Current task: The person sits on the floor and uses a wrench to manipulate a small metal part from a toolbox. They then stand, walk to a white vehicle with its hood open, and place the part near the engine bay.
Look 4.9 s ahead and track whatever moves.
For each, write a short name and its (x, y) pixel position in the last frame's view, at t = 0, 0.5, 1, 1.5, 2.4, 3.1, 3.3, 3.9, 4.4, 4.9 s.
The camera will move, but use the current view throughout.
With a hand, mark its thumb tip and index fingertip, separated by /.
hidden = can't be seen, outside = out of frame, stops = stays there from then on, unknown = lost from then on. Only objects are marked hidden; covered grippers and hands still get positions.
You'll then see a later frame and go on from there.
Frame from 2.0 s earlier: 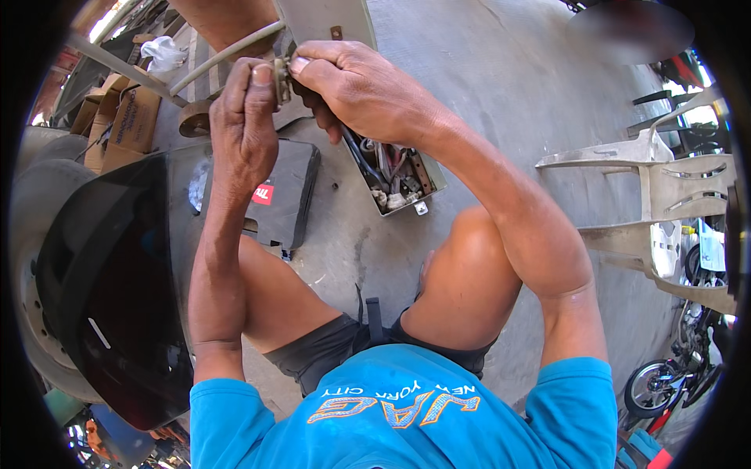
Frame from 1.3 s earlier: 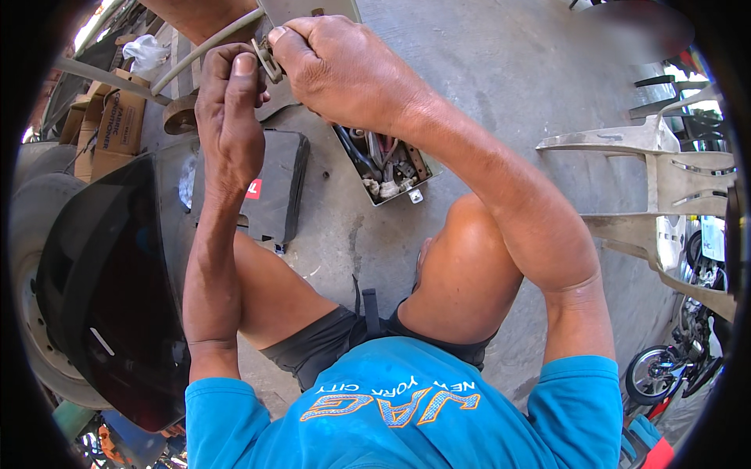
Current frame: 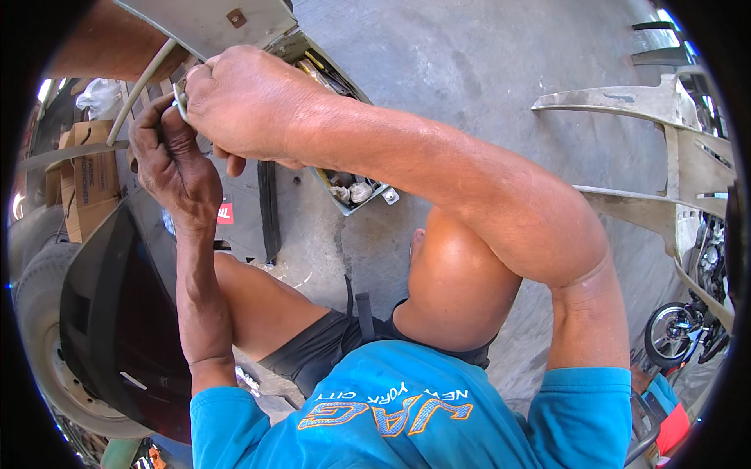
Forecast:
small brass-colored metal bracket: (181, 101) (172, 106) (175, 120) (141, 149) (123, 187) (129, 181) (130, 179) (134, 174) (158, 134) (181, 116)
left hand: (170, 111)/(172, 96) (161, 105)/(173, 99) (160, 111)/(169, 144) (122, 157)/(155, 158) (105, 177)/(127, 203) (102, 210)/(100, 202) (96, 213)/(104, 205) (116, 164)/(146, 170) (128, 139)/(166, 128) (155, 106)/(185, 96)
right hand: (224, 131)/(222, 110) (180, 93)/(181, 84) (188, 113)/(185, 103) (137, 122)/(167, 117) (94, 185)/(116, 169) (90, 181)/(105, 198) (95, 172)/(111, 196) (110, 169)/(129, 159) (130, 107)/(160, 119) (156, 101)/(194, 91)

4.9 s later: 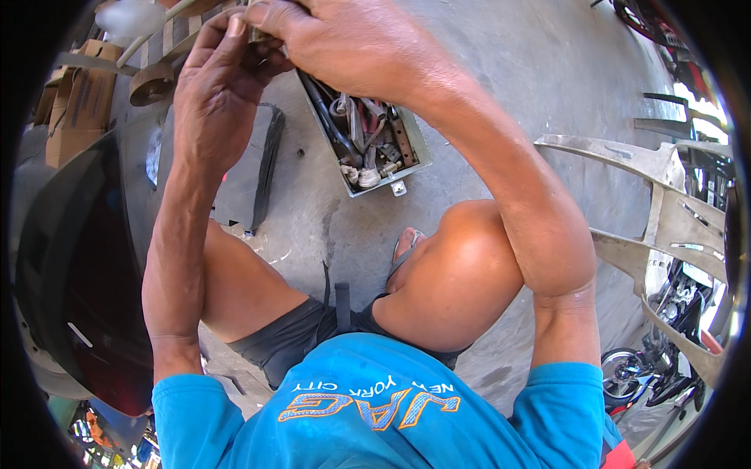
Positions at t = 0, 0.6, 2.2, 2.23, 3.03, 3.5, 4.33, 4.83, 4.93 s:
small brass-colored metal bracket: (253, 30) (239, 37) (221, 82) stops
coiled metal spring with long arms: (341, 108) (341, 108) (341, 108) (341, 108) (361, 122) (379, 130) (381, 142) stops
left hand: (223, 13)/(258, 16) (223, 82)/(226, 59) (223, 94)/(220, 88) (223, 93)/(218, 87) (216, 95)/(214, 90) (212, 94)/(213, 87) (219, 94)/(217, 85) stops
right hand: outside/(283, 10) (250, 55)/(262, 57) (348, 141)/(371, 96) (353, 138)/(371, 97) (397, 120)/(385, 104) (412, 158)/(419, 144) (365, 105)/(355, 102) (402, 115)/(395, 120) (385, 100)/(375, 100)

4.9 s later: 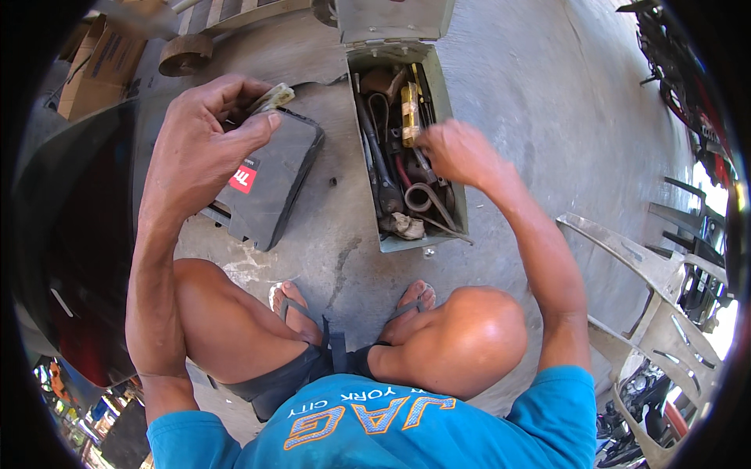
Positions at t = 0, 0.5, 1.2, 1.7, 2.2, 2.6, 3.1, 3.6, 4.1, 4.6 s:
small brass-colored metal bracket: (272, 100) (281, 95) (268, 92) (289, 95) (288, 108) (291, 109) (287, 108) (300, 107) (299, 112) (279, 121)
dark ratchet wrench: (378, 164) (378, 164) (378, 164) (378, 164) (381, 136) (409, 137) (443, 159) (421, 159) (436, 138) (417, 115)
chrome socket extension bar: hidden hidden (382, 137) (382, 137) (382, 137) (391, 184) (427, 153) (413, 168) (418, 129) (417, 128)
left hand: (272, 118)/(269, 101) (285, 108)/(278, 97) (269, 107)/(266, 93) (290, 110)/(286, 97) (288, 125)/(285, 110) (294, 128)/(289, 109) (291, 127)/(287, 109) (302, 127)/(296, 108) (300, 130)/(295, 112) (280, 142)/(275, 123)
right hand: (436, 153)/(425, 148) (387, 111)/(367, 106) (397, 145)/(393, 130) (371, 172)/(377, 167) (371, 162)/(373, 168) (370, 157)/(373, 158) (394, 137)/(395, 139) (380, 167)/(381, 158) (389, 143)/(395, 136) (414, 138)/(409, 97)

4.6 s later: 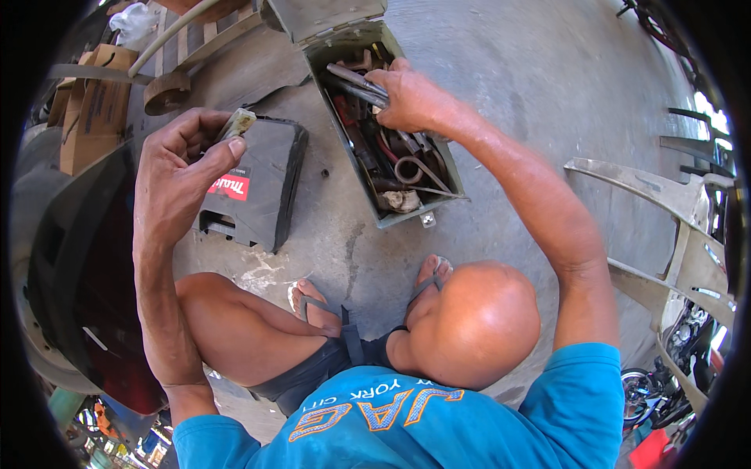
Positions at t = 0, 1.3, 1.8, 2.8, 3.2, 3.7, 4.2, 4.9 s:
small brass-colored metal bracket: (237, 124) (233, 151) (272, 148) (304, 138) (310, 131) (319, 132) (337, 134) (330, 118)
dark ratchet wrench: (366, 84) (365, 131) stops
chrome socket extension bar: (366, 95) (333, 126) (325, 147) (331, 159) (341, 154) (377, 237) stops
left hand: (240, 140)/(237, 127) (236, 179)/(235, 153) (276, 180)/(274, 149) (308, 170)/(305, 142) (309, 160)/(309, 135) (319, 155)/(318, 132) (336, 157)/(333, 135) (327, 138)/(328, 122)
right hand: (387, 112)/(373, 76) (380, 169)/(386, 162) (382, 171)/(387, 161) (395, 178)/(402, 175) (395, 181)/(399, 175) (381, 174)/(381, 169) (379, 171)/(382, 169) (384, 178)/(385, 172)

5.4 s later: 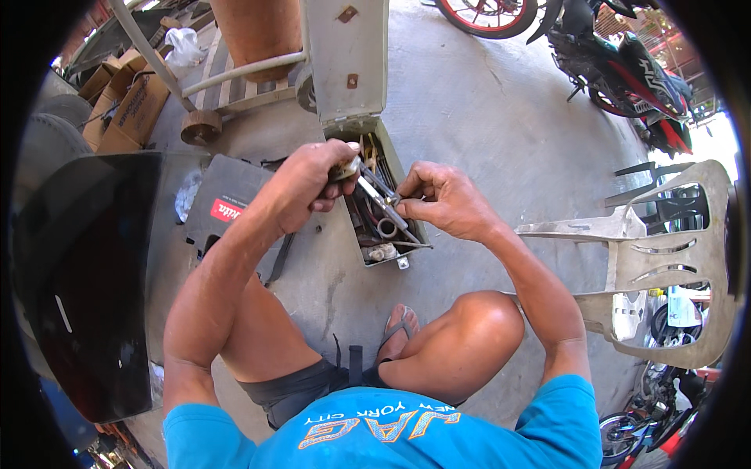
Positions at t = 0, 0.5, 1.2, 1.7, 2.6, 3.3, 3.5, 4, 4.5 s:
small brass-colored metal bracket: (345, 168) (376, 195) (365, 205) (365, 201) (363, 202) (362, 203) (363, 203) (345, 206) (307, 218)
small bolt: (395, 199) (394, 184) (388, 179) (388, 174) (384, 171) (386, 173) (391, 172) (367, 175) (335, 188)
left hand: (353, 146)/(355, 173) (387, 190)/(386, 189) (379, 172)/(377, 185) (380, 167)/(378, 181) (376, 167)/(375, 180) (376, 169)/(375, 181) (376, 169)/(376, 181) (357, 174)/(354, 186) (322, 186)/(321, 201)
right hand: (401, 210)/(405, 200) (406, 194)/(408, 180) (400, 181)/(394, 176) (400, 177)/(398, 164) (397, 177)/(392, 163) (395, 178)/(392, 168) (397, 176)/(392, 167) (377, 183)/(376, 174) (344, 194)/(340, 185)

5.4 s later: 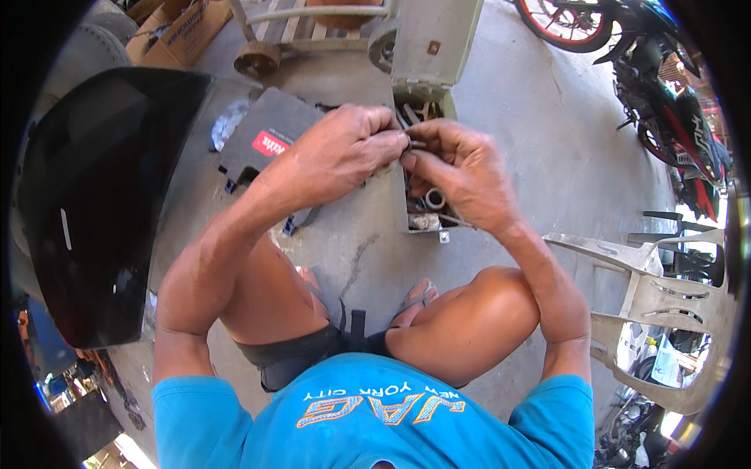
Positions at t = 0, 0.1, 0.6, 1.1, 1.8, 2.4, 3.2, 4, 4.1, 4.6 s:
small brass-colored metal bracket: (381, 171) (386, 169) (381, 138) (403, 141) (421, 160) (428, 162) (436, 166) (437, 160) (436, 160) (431, 149)
small bolt: (415, 144) (414, 144) (413, 108) (426, 118) (453, 130) (447, 129) (463, 127) (471, 127) stops
left hand: (409, 139)/(390, 155) (408, 141)/(388, 155) (402, 107)/(401, 126) (411, 116)/(419, 132) (444, 123)/(444, 140) (440, 130)/(436, 132) (460, 131)/(452, 135) (464, 123)/(457, 133) (461, 124)/(454, 132) (465, 121)/(462, 134)
right hand: (407, 156)/(403, 141) (408, 157)/(405, 141) (444, 132)/(447, 117) (428, 163)/(425, 149) (466, 133)/(459, 121) (460, 122)/(452, 136) (475, 131)/(472, 119) (479, 136)/(476, 123) (478, 136)/(476, 125) (480, 132)/(480, 119)

